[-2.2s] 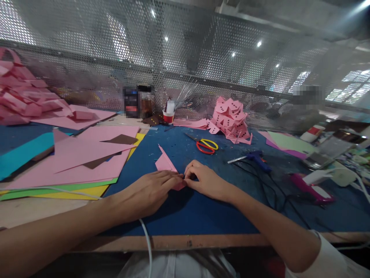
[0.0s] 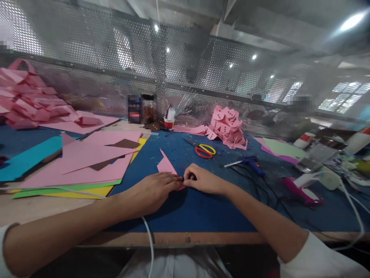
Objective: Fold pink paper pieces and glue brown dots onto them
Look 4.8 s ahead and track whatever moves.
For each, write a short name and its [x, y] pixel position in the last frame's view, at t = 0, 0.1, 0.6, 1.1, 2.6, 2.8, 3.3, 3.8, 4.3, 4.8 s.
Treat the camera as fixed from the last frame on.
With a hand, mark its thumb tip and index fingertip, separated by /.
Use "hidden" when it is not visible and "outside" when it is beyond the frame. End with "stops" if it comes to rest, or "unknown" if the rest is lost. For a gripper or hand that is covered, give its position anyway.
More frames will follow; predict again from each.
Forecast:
folded pink paper piece: [169, 169] [169, 168] [168, 166] [170, 166] [178, 172] [177, 175] [175, 178] [175, 178] stops
left hand: [170, 189]/[185, 187] [171, 190]/[186, 187] [172, 191]/[185, 189] [176, 190]/[183, 189] [166, 190]/[171, 198] [165, 191]/[171, 197] [165, 187]/[180, 184] [162, 191]/[183, 183] stops
right hand: [185, 182]/[186, 181] [185, 174]/[184, 175] [167, 156]/[170, 161] [168, 157]/[172, 156] [193, 162]/[189, 159] [192, 162]/[190, 161] [192, 165]/[193, 164] [194, 164]/[194, 163] [195, 154]/[196, 150] [190, 165]/[191, 160]

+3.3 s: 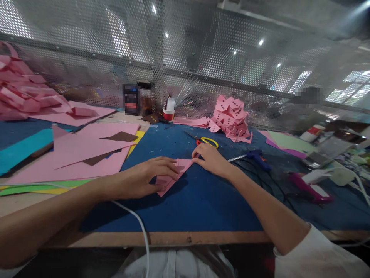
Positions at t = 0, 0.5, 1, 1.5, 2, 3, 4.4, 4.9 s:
left hand: [163, 184]/[180, 180] [161, 188]/[183, 179] [162, 188]/[184, 179] [162, 188]/[186, 179] [162, 188]/[185, 179] [161, 188]/[186, 178] [159, 189]/[181, 172] [159, 189]/[183, 172]
right hand: [193, 159]/[193, 158] [194, 158]/[195, 157] [196, 148]/[197, 144] [190, 160]/[192, 154] [191, 162]/[192, 154] [193, 161]/[191, 157] [191, 167]/[187, 162] [191, 166]/[189, 166]

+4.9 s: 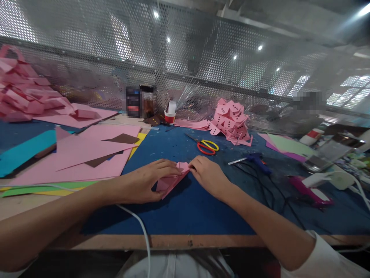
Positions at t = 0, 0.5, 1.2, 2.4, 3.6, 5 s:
left hand: [161, 191]/[184, 174] [161, 191]/[183, 177] [161, 191]/[182, 177] [162, 192]/[181, 185] stops

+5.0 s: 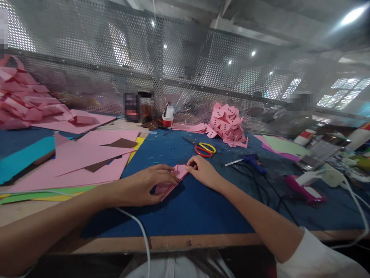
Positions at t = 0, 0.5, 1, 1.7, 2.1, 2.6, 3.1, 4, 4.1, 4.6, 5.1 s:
left hand: [158, 194]/[180, 185] [159, 193]/[181, 186] [160, 194]/[181, 188] [159, 195]/[181, 187] [160, 194]/[182, 187] [159, 194]/[181, 187] [160, 193]/[180, 187] [159, 193]/[180, 187] [159, 193]/[180, 187] [159, 194]/[181, 187] [170, 175]/[178, 163]

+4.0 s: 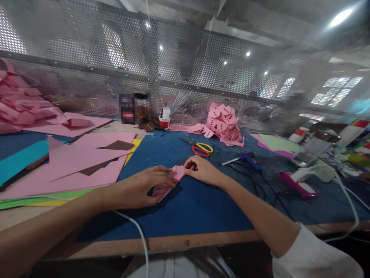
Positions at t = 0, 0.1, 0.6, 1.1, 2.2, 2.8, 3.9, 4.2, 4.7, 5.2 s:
folded pink paper piece: [172, 180] [172, 180] [173, 180] [171, 183] [175, 199] [168, 200] [168, 199] [172, 200] [177, 198] [178, 196]
left hand: [156, 194]/[177, 188] [157, 194]/[178, 187] [157, 195]/[179, 187] [167, 176]/[175, 164] [184, 169]/[181, 174] [181, 170]/[178, 173] [183, 168]/[179, 173] [181, 170]/[179, 173] [181, 167]/[180, 170] [184, 166]/[181, 169]

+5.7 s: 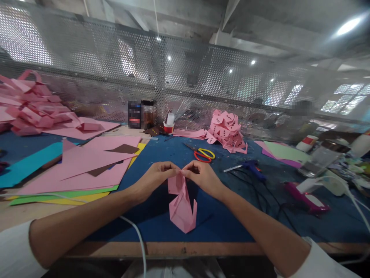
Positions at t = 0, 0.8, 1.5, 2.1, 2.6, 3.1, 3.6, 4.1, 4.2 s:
folded pink paper piece: [182, 202] [183, 204] [182, 206] [179, 206] [181, 202] [183, 196] [184, 187] [185, 164] [186, 164]
left hand: [182, 170]/[181, 175] [181, 174]/[181, 178] [179, 175]/[179, 179] [178, 174]/[177, 180] [179, 172]/[177, 178] [179, 167]/[177, 174] [178, 162]/[178, 170] [172, 155]/[177, 161] [172, 155]/[176, 159]
right hand: [181, 172]/[183, 173] [183, 174]/[184, 175] [182, 174]/[183, 178] [180, 174]/[182, 179] [180, 173]/[185, 182] [180, 173]/[188, 182] [184, 169]/[189, 176] [192, 163]/[188, 161] [195, 163]/[188, 162]

